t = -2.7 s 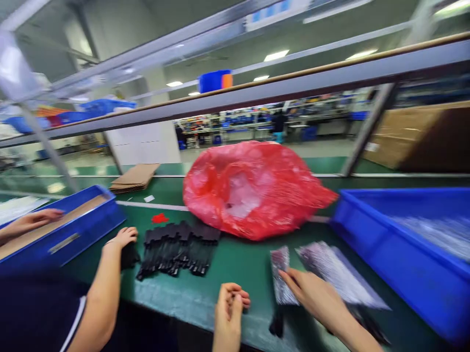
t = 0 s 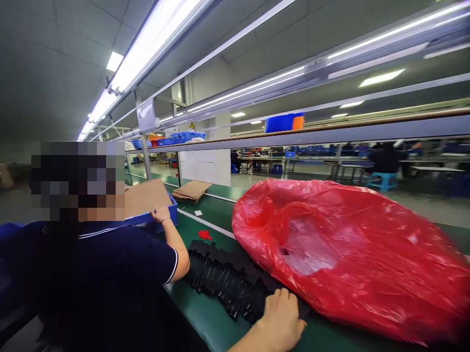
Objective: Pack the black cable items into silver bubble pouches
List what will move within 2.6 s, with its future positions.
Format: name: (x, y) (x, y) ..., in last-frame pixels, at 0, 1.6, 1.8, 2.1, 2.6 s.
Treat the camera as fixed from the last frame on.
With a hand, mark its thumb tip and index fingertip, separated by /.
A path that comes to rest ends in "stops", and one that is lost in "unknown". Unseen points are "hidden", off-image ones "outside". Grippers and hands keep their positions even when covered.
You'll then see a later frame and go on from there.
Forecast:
black cable items with flat heads: (283, 299) hidden outside outside outside
silver bubble pouch: hidden (301, 248) (298, 242) (302, 237) outside
left hand: (306, 327)/(297, 306) (308, 251)/(305, 252) (297, 241)/(297, 244) (297, 240)/(299, 243) outside

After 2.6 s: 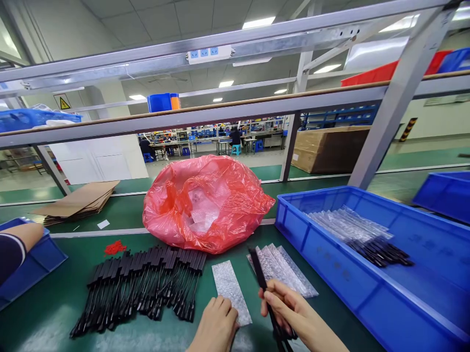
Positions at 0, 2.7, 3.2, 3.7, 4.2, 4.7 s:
bubble pouch packed with black cables: (265, 268) (265, 268) (265, 268) (265, 268) (272, 280) (269, 274)
black cable items with flat heads: (265, 288) hidden hidden (261, 311) (263, 319) (250, 295)
silver bubble pouch: (231, 291) hidden hidden (254, 276) (256, 282) (259, 266)

